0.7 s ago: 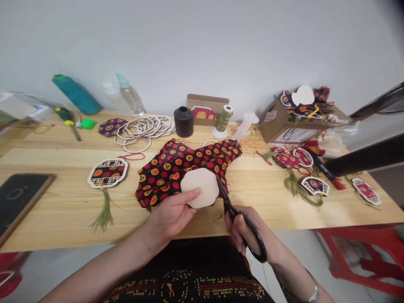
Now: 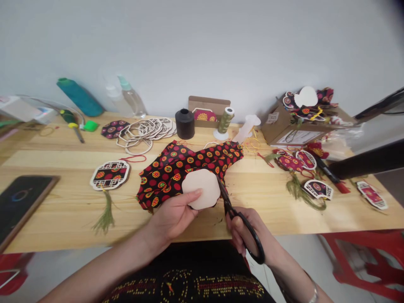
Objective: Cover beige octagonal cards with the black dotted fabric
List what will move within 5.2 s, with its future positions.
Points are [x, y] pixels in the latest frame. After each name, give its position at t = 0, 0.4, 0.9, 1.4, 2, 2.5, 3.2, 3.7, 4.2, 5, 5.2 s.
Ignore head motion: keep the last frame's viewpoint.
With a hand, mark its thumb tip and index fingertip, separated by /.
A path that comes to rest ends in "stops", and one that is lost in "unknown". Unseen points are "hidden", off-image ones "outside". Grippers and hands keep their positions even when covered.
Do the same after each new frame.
beige octagonal card: [201, 189] [202, 189] [199, 189] [201, 191] [201, 193] [201, 194] [201, 194] [200, 194] [201, 197] [203, 202] [203, 202]
black scissors: [237, 220] [237, 219] [236, 216] [239, 217] [244, 217] [246, 218] [243, 219] [244, 217] [249, 217] [256, 219] [256, 220]
left hand: [202, 188]/[198, 173] [203, 188]/[197, 171] [200, 187]/[198, 172] [202, 190]/[200, 173] [202, 192]/[202, 176] [203, 194]/[204, 176] [202, 194]/[202, 176] [202, 194]/[205, 177] [203, 198]/[206, 179] [205, 203]/[210, 184] [204, 203]/[209, 184]
right hand: [233, 217]/[233, 232] [232, 216]/[233, 231] [233, 217]/[236, 230] [238, 213]/[237, 230] [240, 218]/[245, 231] [242, 217]/[246, 234] [239, 216]/[243, 234] [240, 214]/[244, 233] [243, 217]/[250, 233] [248, 224]/[260, 235] [249, 225]/[259, 236]

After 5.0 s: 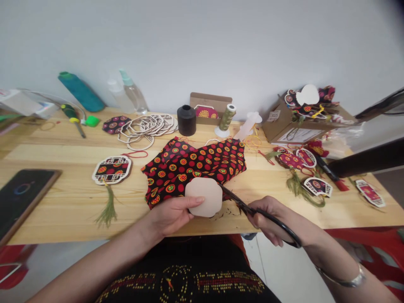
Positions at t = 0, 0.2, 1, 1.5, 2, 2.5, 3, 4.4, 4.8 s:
left hand: [206, 198]/[211, 180] [206, 198]/[210, 180] [206, 200]/[213, 183] [206, 200]/[213, 185] [207, 201]/[214, 184] [208, 201]/[215, 186] stops
right hand: [248, 218]/[260, 229] [250, 219]/[259, 230] [250, 224]/[259, 233] [248, 219]/[256, 235] [248, 220]/[257, 235] [247, 219]/[254, 236] [248, 221]/[251, 236] [243, 220]/[254, 233] [250, 222]/[257, 232]

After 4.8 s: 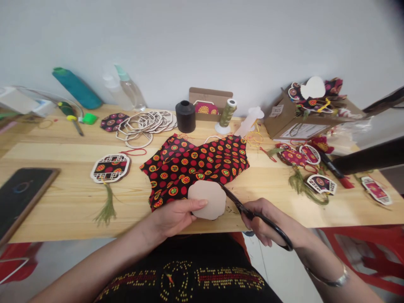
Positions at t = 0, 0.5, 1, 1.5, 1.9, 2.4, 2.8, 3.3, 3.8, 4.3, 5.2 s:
black scissors: [254, 216] [254, 215] [257, 215] [258, 210] [258, 209] [256, 207] stops
left hand: [208, 202]/[215, 186] [209, 203]/[217, 193] [209, 205]/[215, 198] [209, 205]/[216, 199] [209, 205]/[214, 200] [209, 205]/[215, 201] [207, 205]/[214, 201] [207, 206]/[216, 203] [209, 207]/[214, 204] [209, 207]/[217, 204] [211, 210]/[217, 208]
right hand: [250, 221]/[257, 231] [244, 223]/[257, 229] [244, 222]/[259, 229] [250, 222]/[266, 225] [249, 217]/[264, 221] [248, 220]/[264, 218] [242, 218]/[262, 219] [248, 220]/[267, 214] [247, 221]/[264, 213] [245, 221]/[262, 213] [243, 221]/[263, 214]

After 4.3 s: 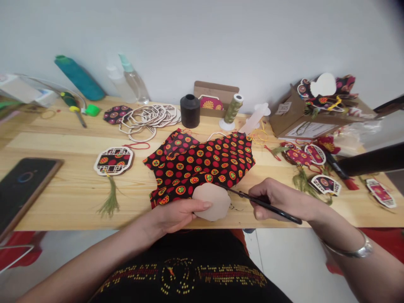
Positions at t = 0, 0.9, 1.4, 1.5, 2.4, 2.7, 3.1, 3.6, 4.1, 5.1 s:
left hand: [212, 203]/[220, 200] [214, 206]/[220, 204] [213, 206]/[220, 206] [213, 207]/[220, 205] [212, 205]/[220, 202] [213, 205]/[220, 204] [213, 205]/[221, 204] [215, 203]/[219, 204] [215, 203]/[220, 204] [215, 207]/[218, 208]
right hand: [250, 218]/[266, 211] [247, 218]/[266, 212] [249, 223]/[268, 211] [249, 224]/[267, 211] [248, 219]/[259, 213] [247, 215]/[260, 213] [246, 217]/[262, 214] [244, 217]/[257, 216] [244, 216]/[257, 214] [245, 217]/[265, 213]

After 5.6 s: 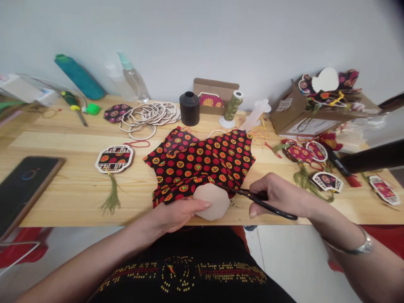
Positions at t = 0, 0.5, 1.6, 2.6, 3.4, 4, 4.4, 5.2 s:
beige octagonal card: [211, 201] [212, 202] [212, 204] [214, 206] [212, 206] [211, 207] [212, 209] [212, 211]
left hand: [214, 202]/[218, 205] [215, 203]/[219, 206] [216, 205]/[220, 209] [217, 208]/[221, 209] [216, 209]/[221, 203] [215, 208]/[219, 206] [214, 211]/[220, 207] [215, 212]/[221, 212]

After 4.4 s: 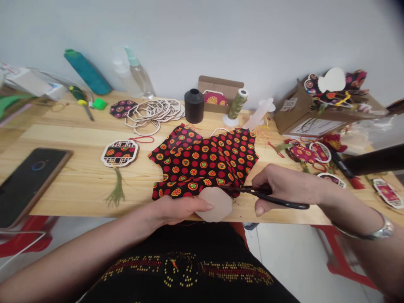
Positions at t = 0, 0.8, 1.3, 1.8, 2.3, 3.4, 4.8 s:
left hand: [216, 206]/[221, 203] [217, 208]/[223, 208] [218, 210]/[223, 207] [219, 211]/[223, 211] stops
right hand: [253, 214]/[274, 200] [255, 208]/[273, 197] [259, 216]/[278, 194] [259, 217]/[278, 195] [261, 218]/[278, 195] [252, 214]/[270, 202] [252, 215]/[270, 198]

